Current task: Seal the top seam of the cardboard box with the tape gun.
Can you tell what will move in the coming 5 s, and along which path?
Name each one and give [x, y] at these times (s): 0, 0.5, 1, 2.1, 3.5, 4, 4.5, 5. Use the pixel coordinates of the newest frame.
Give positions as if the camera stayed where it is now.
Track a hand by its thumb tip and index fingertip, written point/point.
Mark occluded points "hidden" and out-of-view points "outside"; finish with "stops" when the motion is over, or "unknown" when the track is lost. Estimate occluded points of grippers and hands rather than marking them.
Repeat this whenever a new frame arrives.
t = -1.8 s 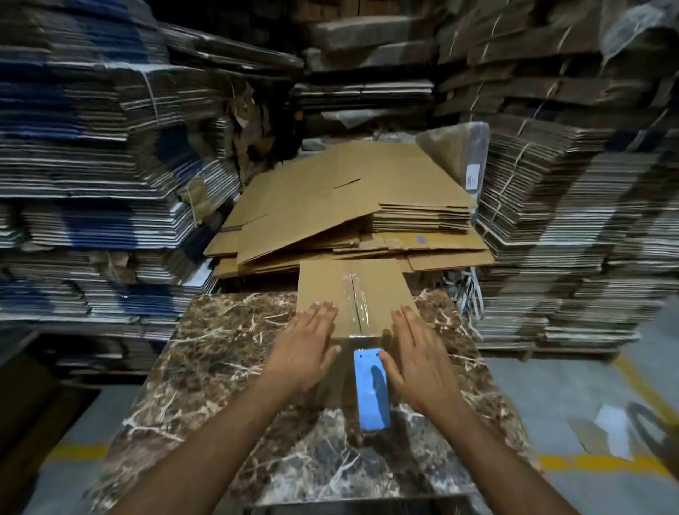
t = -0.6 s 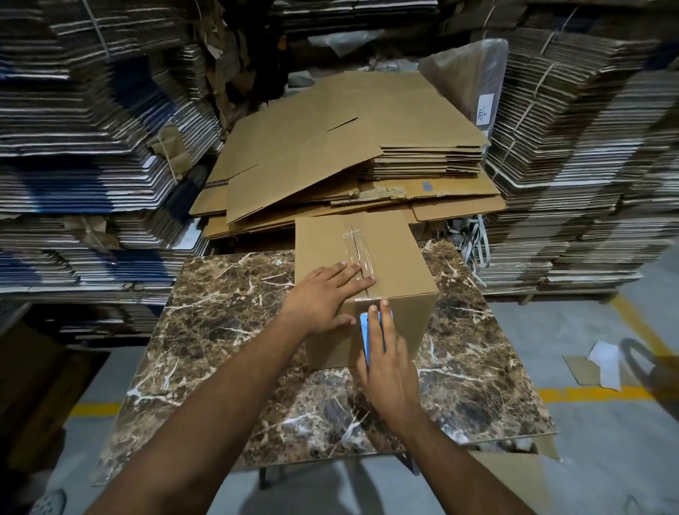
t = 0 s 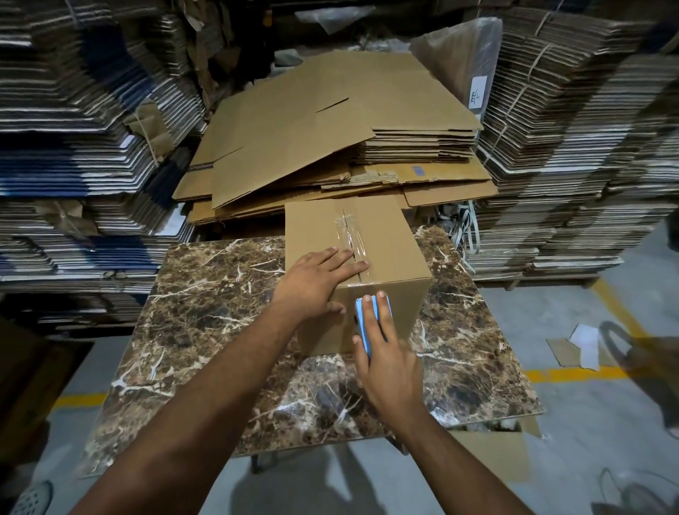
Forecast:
blue tape gun with clear tape roll: [365, 328] [367, 331] [369, 329] [367, 337] [375, 348] [374, 395] [384, 397] [416, 398]
left hand: [344, 310]/[365, 257] [345, 311]/[366, 259] [344, 311]/[365, 258] [345, 310]/[366, 262] [366, 291]/[367, 263] [373, 291]/[365, 264] [381, 290]/[364, 261] [360, 319]/[357, 254]
right hand: [356, 337]/[370, 297] [361, 346]/[368, 299] [362, 347]/[369, 296] [362, 354]/[367, 308] [369, 345]/[373, 302] [367, 390]/[364, 347] [378, 396]/[381, 351] [405, 394]/[406, 344]

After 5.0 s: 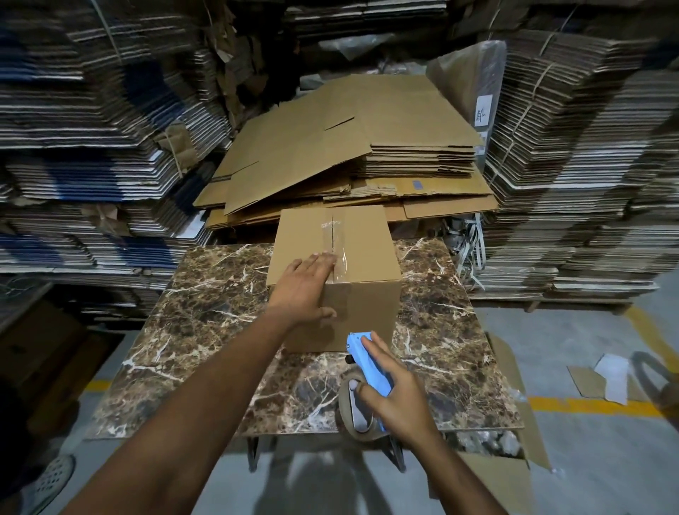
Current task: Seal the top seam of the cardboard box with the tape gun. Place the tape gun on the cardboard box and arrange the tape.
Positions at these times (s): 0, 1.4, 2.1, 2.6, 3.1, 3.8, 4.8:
blue tape gun with clear tape roll: [366, 387] [323, 229] [326, 240] stops
left hand: [332, 315]/[334, 255] [314, 248]/[311, 235] [316, 274]/[317, 256] [318, 267]/[321, 262] [324, 272]/[325, 264] [330, 266]/[330, 260] [332, 271]/[332, 265]
right hand: [358, 383]/[362, 337] [340, 262]/[336, 227] [340, 275]/[340, 248] [338, 272]/[338, 265] stops

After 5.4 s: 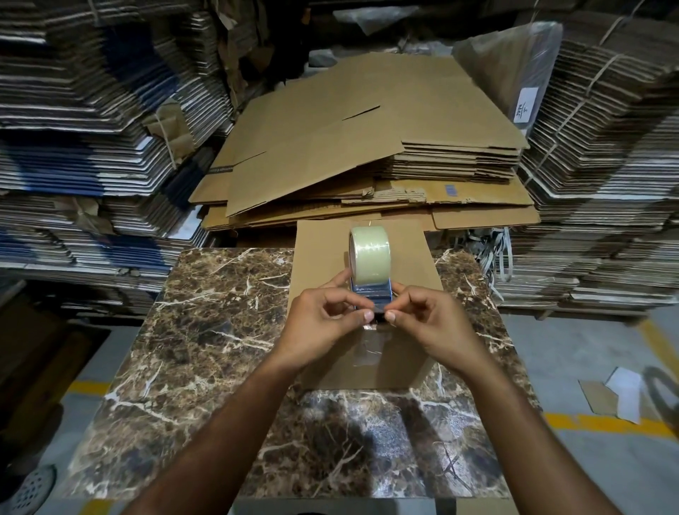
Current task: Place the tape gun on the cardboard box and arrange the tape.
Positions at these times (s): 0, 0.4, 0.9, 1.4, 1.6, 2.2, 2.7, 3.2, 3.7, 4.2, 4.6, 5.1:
blue tape gun with clear tape roll: [371, 273] [371, 273] [371, 275] [371, 275] [371, 276] [370, 277] [370, 278] [371, 278] [371, 278] [371, 278] [371, 278] [323, 316]
left hand: [371, 317]/[375, 303] [369, 322]/[371, 310] [366, 311]/[369, 306] [362, 308]/[363, 306] [363, 316]/[364, 314] [362, 320]/[361, 317] [363, 325]/[360, 320] [371, 318]/[343, 309] [367, 321]/[346, 312] [354, 327]/[345, 317] [349, 308]/[352, 296] [313, 353]/[307, 330]
right hand: [389, 317]/[388, 312] [391, 319]/[387, 312] [390, 312]/[389, 308] [391, 307]/[390, 309] [388, 312]/[387, 315] [385, 322]/[387, 321] [383, 326]/[396, 318] [382, 326]/[403, 317] [384, 318]/[401, 307] [397, 327]/[400, 316] [387, 284]/[390, 266] [327, 372]/[338, 304]

